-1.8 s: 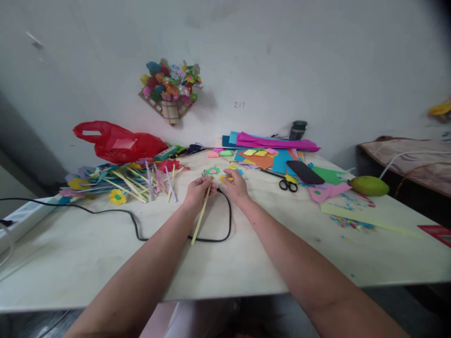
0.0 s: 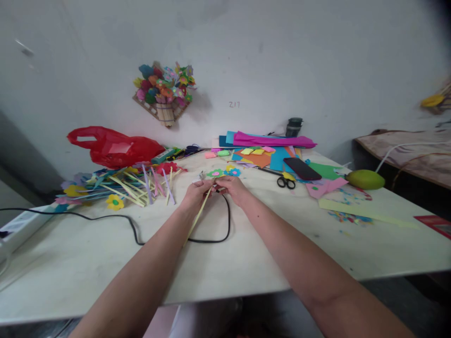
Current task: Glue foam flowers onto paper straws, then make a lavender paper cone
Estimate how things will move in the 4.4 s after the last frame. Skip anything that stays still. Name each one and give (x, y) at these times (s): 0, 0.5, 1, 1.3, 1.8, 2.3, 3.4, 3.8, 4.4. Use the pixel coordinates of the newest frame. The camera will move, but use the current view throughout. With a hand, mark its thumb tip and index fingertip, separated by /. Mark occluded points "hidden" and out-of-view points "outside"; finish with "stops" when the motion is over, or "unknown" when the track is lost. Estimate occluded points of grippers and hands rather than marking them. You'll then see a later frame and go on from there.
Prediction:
pale yellow paper straw: (199, 213) (199, 214) (200, 211) (200, 209) (201, 207) (214, 201) (227, 193) (231, 195) (231, 204)
green foam flower: (216, 174) (217, 176) (212, 171) (206, 168) (203, 165) (203, 163) (202, 171) (202, 174) (209, 177)
left hand: (215, 181)/(213, 186) (216, 181)/(214, 189) (212, 178)/(210, 184) (208, 175)/(206, 179) (205, 173)/(204, 174) (199, 174)/(201, 176) (201, 178)/(199, 169) (204, 179)/(204, 175) (210, 182)/(210, 177)
right hand: (215, 181)/(213, 182) (215, 182)/(215, 183) (221, 175)/(222, 179) (214, 178)/(216, 186) (201, 191)/(203, 194) (207, 185)/(207, 189) (217, 184)/(216, 187) (218, 184)/(216, 186) (214, 183)/(212, 186)

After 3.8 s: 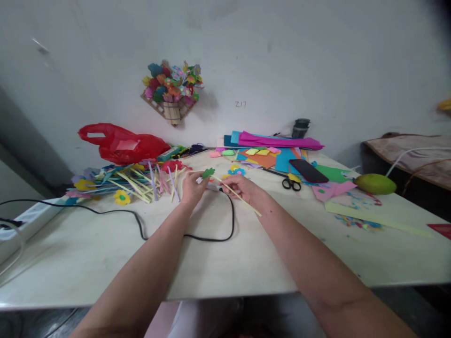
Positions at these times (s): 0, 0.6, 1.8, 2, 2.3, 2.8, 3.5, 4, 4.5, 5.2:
pale yellow paper straw: (236, 194) (235, 204) (233, 209) (233, 208) (232, 206) (222, 201) (208, 196) stops
green foam flower: (207, 173) (214, 175) (214, 176) (214, 175) (214, 172) (228, 171) (225, 161) (231, 170) stops
left hand: (209, 178)/(209, 174) (215, 180)/(215, 176) (217, 180)/(214, 181) (216, 180)/(215, 179) (208, 177)/(211, 170) (226, 183)/(225, 188) (218, 181)/(218, 184) stops
right hand: (223, 183)/(221, 185) (219, 182)/(217, 184) (218, 185)/(217, 188) (217, 184)/(217, 187) (218, 179)/(217, 183) (224, 170)/(224, 175) (236, 169)/(237, 167) (231, 175)/(230, 174) (232, 177)/(230, 180) (230, 178)/(225, 175)

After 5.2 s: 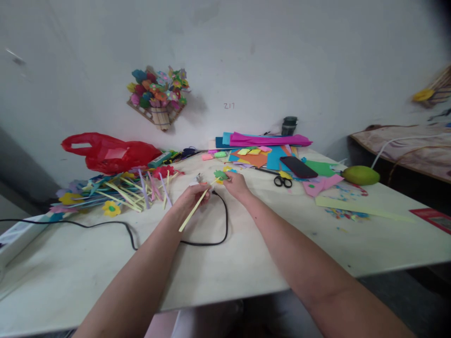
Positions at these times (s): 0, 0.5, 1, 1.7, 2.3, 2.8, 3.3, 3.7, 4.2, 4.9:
pale yellow paper straw: (199, 203) (199, 205) (201, 207) (209, 206) (208, 193) (208, 194) (207, 195) (206, 193) (191, 188) (155, 186)
green foam flower: (221, 175) (220, 176) (220, 177) (221, 174) (210, 160) hidden hidden hidden hidden hidden
left hand: (209, 186)/(210, 189) (210, 187)/(211, 190) (211, 188)/(213, 190) (215, 191)/(217, 194) (212, 185)/(210, 188) (212, 184)/(212, 188) (211, 185)/(213, 188) (210, 184)/(211, 189) (195, 179)/(194, 180) (157, 179)/(157, 178)
right hand: (222, 180)/(217, 178) (222, 180)/(220, 181) (221, 180)/(219, 181) (224, 178)/(220, 175) (223, 175)/(221, 170) (210, 182)/(211, 190) (212, 183)/(216, 186) (211, 182)/(216, 186) (217, 172)/(222, 178) (214, 180)/(218, 183)

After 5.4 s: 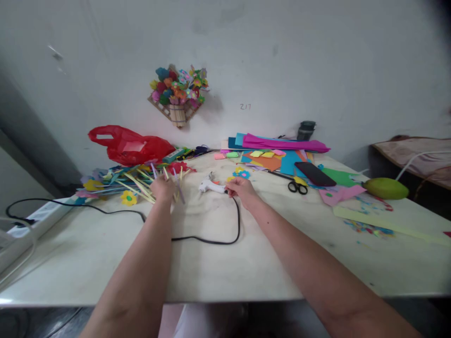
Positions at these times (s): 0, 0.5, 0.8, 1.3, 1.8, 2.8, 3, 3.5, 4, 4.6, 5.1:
yellow foam flower: (230, 179) (230, 179) (230, 179) (230, 179) (230, 179) (230, 179) (230, 179) (230, 179) (235, 181) (232, 171) (228, 162)
left hand: (171, 178)/(171, 178) (218, 175)/(214, 181) (227, 179)/(222, 184) (226, 178)/(224, 184) (228, 179)/(228, 185) (221, 178)/(216, 185) (220, 175)/(217, 182) (231, 173)/(226, 172) (237, 181)/(230, 173) (231, 172)/(227, 169) (232, 163)/(226, 162)
right hand: (225, 183)/(229, 185) (222, 184)/(228, 183) (227, 180)/(228, 178) (226, 179)/(227, 181) (227, 181)/(232, 184) (249, 174)/(254, 181) (247, 175)/(247, 174) (245, 174)/(246, 164) (242, 176)/(240, 164) (244, 171)/(244, 170) (241, 177)/(240, 172)

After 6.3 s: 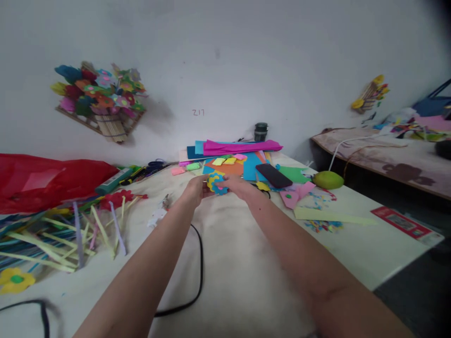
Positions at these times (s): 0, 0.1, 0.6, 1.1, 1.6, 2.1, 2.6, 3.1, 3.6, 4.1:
blue foam flower: (221, 188) (222, 188) (224, 185) (221, 187) (231, 183) (192, 177) (144, 178) (143, 189) stops
left hand: (210, 175)/(214, 178) (215, 173)/(216, 178) (222, 172)/(227, 178) (216, 172)/(218, 179) (231, 177)/(227, 182) (192, 174)/(192, 175) (142, 174)/(143, 175) (176, 176)/(175, 184) (193, 185)/(191, 191) (194, 202)/(190, 200)
right hand: (213, 183)/(216, 184) (215, 183)/(218, 183) (225, 175)/(225, 175) (219, 176)/(221, 175) (227, 177)/(229, 175) (210, 172)/(208, 174) (208, 181)/(208, 181) (175, 185)/(173, 188) (201, 183)/(201, 185) (219, 188)/(217, 186)

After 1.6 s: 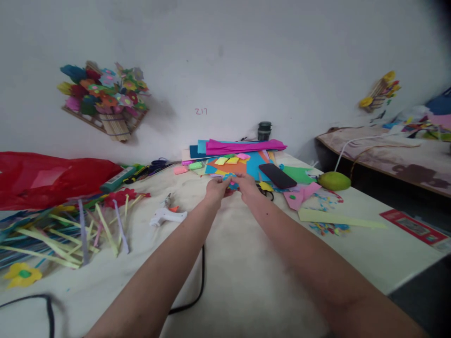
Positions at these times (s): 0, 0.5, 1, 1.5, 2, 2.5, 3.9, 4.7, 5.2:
blue foam flower: (233, 183) (195, 176) (147, 177) (146, 187) stops
white hot glue gun: (166, 216) (166, 216) (166, 216) (166, 216) (166, 216) (152, 220) (155, 207) (167, 199) (167, 199)
left hand: (233, 176)/(230, 181) (195, 174)/(194, 174) (145, 172)/(146, 174) (178, 176)/(177, 183) (195, 185)/(193, 191) (196, 202)/(192, 200) (171, 210)/(174, 210) (206, 199)/(201, 205) (212, 194)/(210, 196)
right hand: (230, 177)/(232, 174) (212, 171)/(210, 173) (211, 180)/(210, 181) (177, 185)/(175, 187) (204, 182)/(203, 185) (221, 188)/(219, 185) (215, 198)/(213, 196) (224, 189)/(222, 186) (225, 187)/(228, 185)

